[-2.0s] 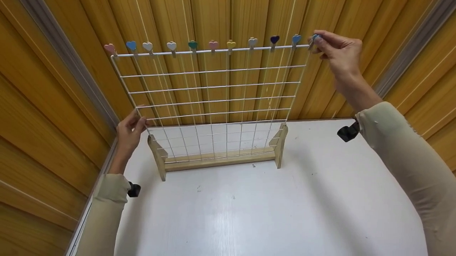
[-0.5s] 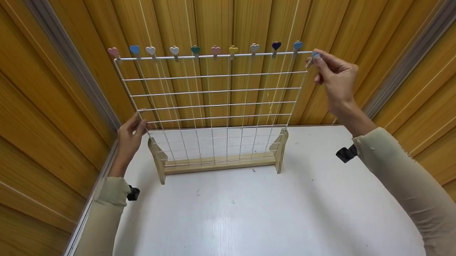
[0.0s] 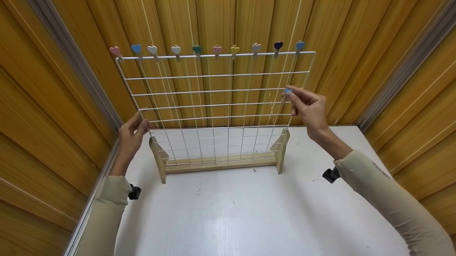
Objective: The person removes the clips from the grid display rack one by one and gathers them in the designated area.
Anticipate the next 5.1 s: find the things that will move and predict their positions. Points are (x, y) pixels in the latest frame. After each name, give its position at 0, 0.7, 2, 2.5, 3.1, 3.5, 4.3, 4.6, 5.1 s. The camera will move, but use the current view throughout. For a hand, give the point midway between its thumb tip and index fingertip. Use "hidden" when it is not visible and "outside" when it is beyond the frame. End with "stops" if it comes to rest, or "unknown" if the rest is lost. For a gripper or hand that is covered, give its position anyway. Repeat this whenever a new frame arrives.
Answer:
light blue heart clip: (287, 94) (241, 150) (230, 189) stops
right hand: (290, 94) (245, 150) (233, 188) (233, 186) (242, 177) (258, 155) (295, 82) (316, 44) (299, 44)

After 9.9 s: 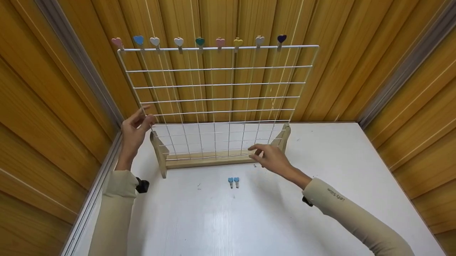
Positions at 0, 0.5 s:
right hand: (253, 154) (277, 92)

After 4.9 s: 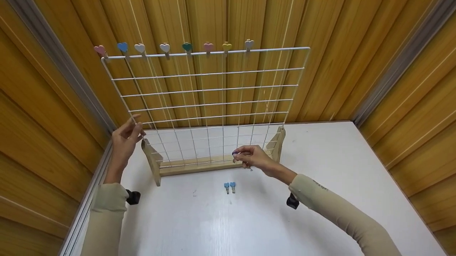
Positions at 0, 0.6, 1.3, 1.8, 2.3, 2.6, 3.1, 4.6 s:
dark navy heart clip: (234, 156) (235, 175) (239, 180) (238, 184) stops
right hand: (238, 159) (238, 177) (241, 183) (242, 184) (241, 186) (241, 185) (236, 188) (237, 186)

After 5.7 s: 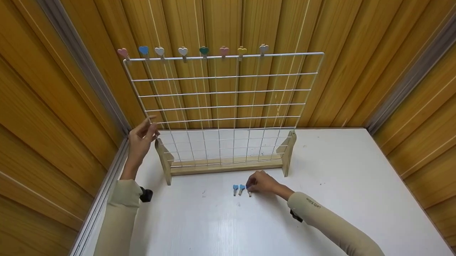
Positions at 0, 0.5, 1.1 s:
right hand: (251, 190) (253, 178) (260, 126)

